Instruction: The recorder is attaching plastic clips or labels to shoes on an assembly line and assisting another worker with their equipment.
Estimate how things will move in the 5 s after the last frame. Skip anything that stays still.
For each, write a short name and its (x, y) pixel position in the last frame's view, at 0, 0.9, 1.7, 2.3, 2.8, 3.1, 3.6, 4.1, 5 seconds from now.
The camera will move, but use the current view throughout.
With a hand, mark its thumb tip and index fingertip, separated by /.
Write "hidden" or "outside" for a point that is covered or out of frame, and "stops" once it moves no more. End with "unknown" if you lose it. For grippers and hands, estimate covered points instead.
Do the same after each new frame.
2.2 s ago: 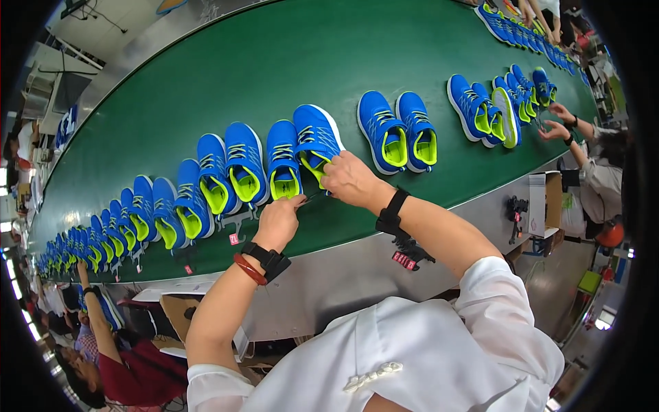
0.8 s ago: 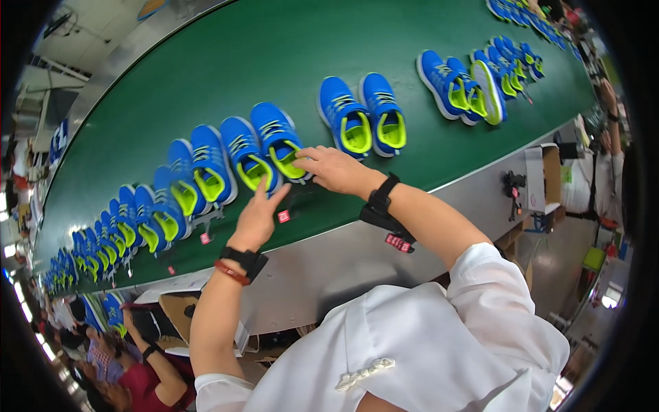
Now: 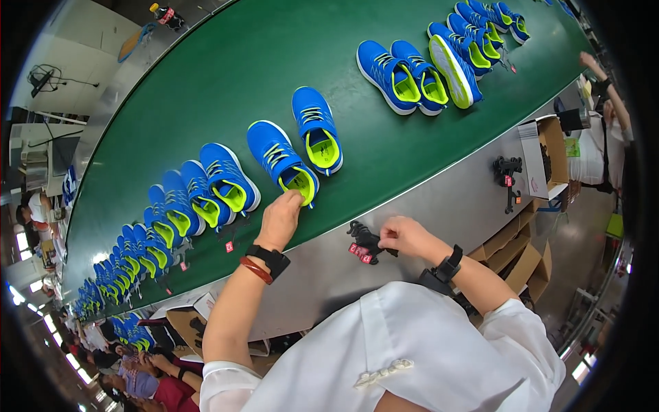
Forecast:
blue sneaker with lime lining: (281, 162) (283, 160) (277, 164) (268, 165) (249, 166) stops
blue sneaker with lime lining: (317, 130) (317, 130) (311, 135) (254, 170) stops
blue sneaker with lime lining: (387, 76) (387, 76) (387, 76) (387, 76) (387, 76) (387, 76) (387, 76) (370, 82) (338, 95)
black shoe hanger clip with pink label: (377, 244) (314, 223) (309, 197) (251, 228) stops
black shoe hanger clip with pink label: hidden hidden hidden hidden (362, 214) (366, 214) (414, 198) (404, 193) (372, 157)
left hand: (298, 203)/(300, 200) (301, 211)/(310, 190) (292, 214)/(303, 200) (284, 207)/(291, 183) (298, 184)/(308, 162) (358, 160)/(372, 138) (380, 125)/(376, 102) (367, 123)/(361, 104) (335, 148)/(338, 129)
right hand: (383, 244)/(388, 239) (322, 215)/(319, 219) (326, 185)/(324, 179) (344, 202)/(341, 185) (374, 222)/(375, 211) (380, 224)/(380, 214) (413, 211)/(410, 202) (409, 205)/(411, 199) (383, 160)/(374, 153)

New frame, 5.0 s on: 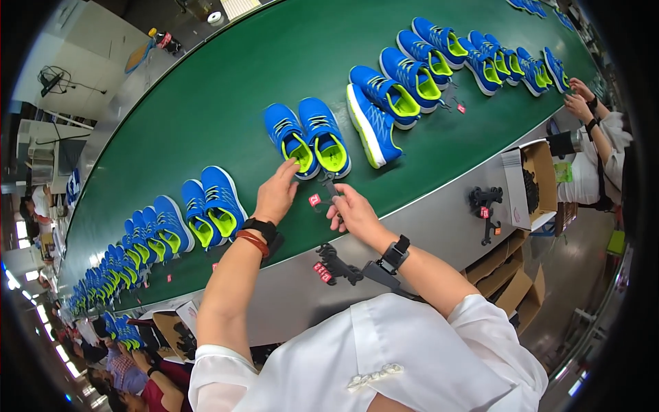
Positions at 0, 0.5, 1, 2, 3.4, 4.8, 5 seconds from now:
blue sneaker with lime lining: (288, 139) (278, 142) (270, 157) (268, 170) (267, 163) stops
blue sneaker with lime lining: (324, 136) (324, 136) (321, 137) (307, 138) (302, 150) stops
blue sneaker with lime lining: (372, 125) (372, 125) (372, 125) (372, 125) (369, 125) (347, 151) (346, 151)
black shoe hanger clip with pink label: (327, 196) (306, 208) (306, 202) (301, 205) stops
black shoe hanger clip with pink label: hidden hidden hidden hidden (380, 247) (391, 206) (392, 192)
left hand: (295, 185)/(297, 167) (299, 188)/(300, 181) (299, 213)/(304, 194) (291, 212)/(298, 204) (381, 181)/(392, 159) (371, 198)/(381, 176) (370, 200)/(379, 180)
right hand: (335, 200)/(331, 191) (319, 211)/(315, 208) (338, 181)/(330, 168) (324, 182)/(328, 183) (389, 263)/(392, 245) (395, 197)/(387, 196) (404, 160)/(400, 152)

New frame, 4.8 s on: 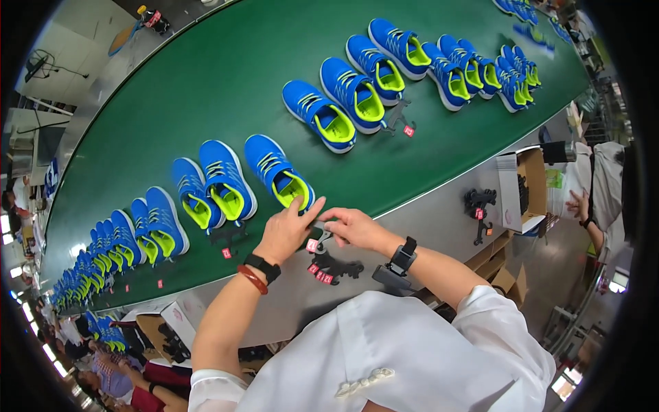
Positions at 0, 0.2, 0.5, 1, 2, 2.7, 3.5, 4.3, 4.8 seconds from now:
blue sneaker with lime lining: (279, 173) (278, 173) (273, 173) (272, 174) (257, 180) stops
blue sneaker with lime lining: (319, 115) (319, 115) (323, 137) (316, 144) (305, 163) stops
blue sneaker with lime lining: (399, 47) (399, 47) (399, 47) (399, 47) (399, 47) (399, 47) (394, 93) (390, 98) (391, 99)
black shoe hanger clip with pink label: (319, 235) (323, 219) (302, 209) (308, 206) (285, 237) stops
black shoe hanger clip with pink label: hidden hidden hidden hidden hidden (355, 252) (406, 208) (403, 161) (423, 141)
left hand: (304, 222)/(314, 200) (303, 225)/(312, 204) (297, 216)/(301, 206) (294, 219)/(302, 207) (235, 207)/(252, 190) (389, 109)/(395, 93) (395, 132)/(395, 129) (389, 141)/(391, 136) (398, 156)/(404, 145)
right hand: (327, 224)/(321, 221) (337, 186)/(332, 177) (344, 180)/(339, 172) (334, 194)/(331, 185) (342, 190)/(326, 181) (361, 259)/(358, 248) (413, 209)/(414, 205) (413, 169)/(406, 154) (438, 126)/(435, 119)

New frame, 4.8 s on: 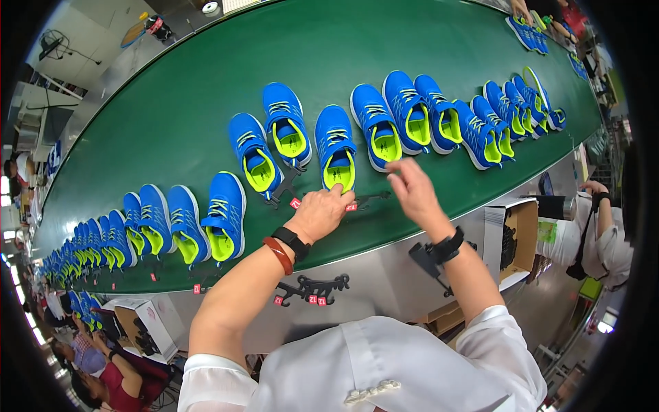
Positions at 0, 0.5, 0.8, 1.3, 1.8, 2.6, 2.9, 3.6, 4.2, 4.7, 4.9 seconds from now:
blue sneaker with lime lining: (336, 148) (333, 151) (331, 152) (332, 153) (330, 163) stops
blue sneaker with lime lining: (376, 127) (373, 136) (372, 137) (376, 136) (366, 160) stops
left hand: (340, 210)/(349, 198) (336, 202)/(343, 192) (335, 202)/(344, 194) (334, 204)/(343, 194) (327, 220)/(347, 198) (324, 284)/(325, 275) (335, 279)/(337, 270) (335, 267)/(340, 251) unknown
right hand: (387, 182)/(387, 173) (385, 188)/(388, 177) (383, 189)/(383, 180) (383, 186)/(384, 181) (399, 197)/(397, 185) (375, 272)/(374, 268) (375, 262)/(376, 259) (371, 267)/(374, 258) stops

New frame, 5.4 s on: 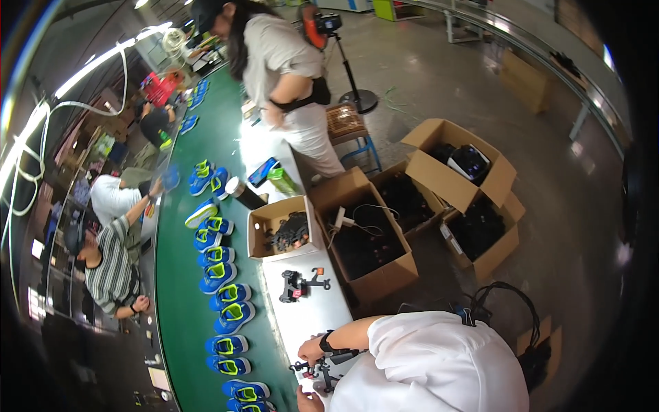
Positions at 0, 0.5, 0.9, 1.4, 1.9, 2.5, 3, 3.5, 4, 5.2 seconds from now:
blue sneaker with lime lining: (228, 365) (228, 365) (228, 365) (228, 365) (228, 365) (228, 380) (237, 380) (237, 381) (238, 382) (235, 390)
blue sneaker with lime lining: (227, 345) (227, 345) (227, 345) (227, 345) (227, 345) (227, 345) (225, 362) (222, 361) (223, 363) (230, 372)
black shoe hanger clip with pink label: (304, 367) (303, 346) (297, 336) (298, 364) (257, 375) (273, 384) (253, 371) (256, 372) (255, 373) (253, 387)
left hand: (315, 392)/(303, 388) (293, 378)/(289, 373) (284, 363)/(282, 359) (301, 403)/(298, 400) (260, 395)/(252, 391) (257, 385)/(253, 384) (261, 379)/(255, 375) (263, 382)/(264, 378) (263, 382)/(262, 377) (273, 361)/(265, 357)
right hand: (316, 367)/(312, 361) (314, 349)/(312, 342) (307, 338)/(307, 331) (300, 357)/(297, 357) (260, 374)/(256, 368) (270, 379)/(270, 380) (238, 349)/(233, 353) (248, 358)/(240, 357) (250, 361)/(244, 362) (322, 322)/(312, 322)

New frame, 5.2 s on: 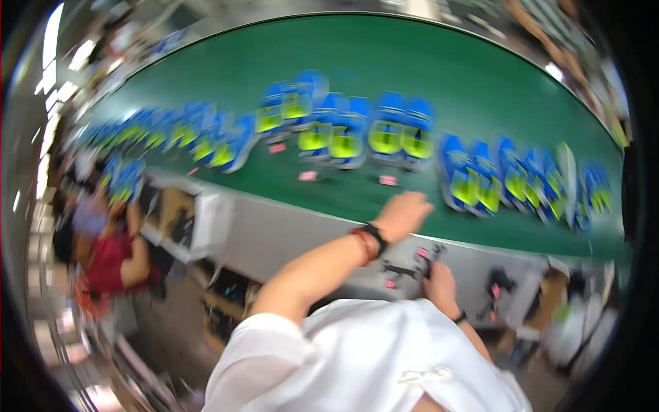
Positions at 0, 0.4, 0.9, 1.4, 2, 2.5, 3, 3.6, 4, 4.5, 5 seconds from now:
blue sneaker with lime lining: (457, 173) (451, 169) (440, 172) (439, 171) (443, 170) (442, 159) (439, 161) (441, 161) (437, 163) (440, 163) (445, 152)
blue sneaker with lime lining: (485, 178) (485, 178) (485, 178) (485, 178) (485, 178) (485, 178) (485, 178) (485, 178) (478, 173) (481, 165) (476, 163)
black shoe hanger clip with pink label: (430, 257) (430, 257) (439, 267) (456, 232) (452, 227) (455, 217) (455, 211) (455, 212) (452, 206) (456, 204) (458, 204)
left hand: (418, 215)/(426, 207) (440, 207)/(453, 192) (438, 209)/(443, 203) (439, 209)/(445, 203) (443, 205)/(446, 200) (446, 192)/(447, 186) (443, 196)/(444, 190) (439, 211)/(451, 201) (431, 206)/(441, 201) (436, 207)/(446, 203) (443, 191)/(460, 182)
right hand: (426, 280)/(432, 270) (428, 278)/(435, 266) (431, 273)/(462, 246) (446, 241)/(459, 224) (455, 227)/(449, 228) (457, 219)/(449, 219) (456, 212)/(446, 211) (469, 211)/(468, 214) (471, 217)/(475, 208) (469, 208)/(469, 203) (461, 263)/(462, 245)

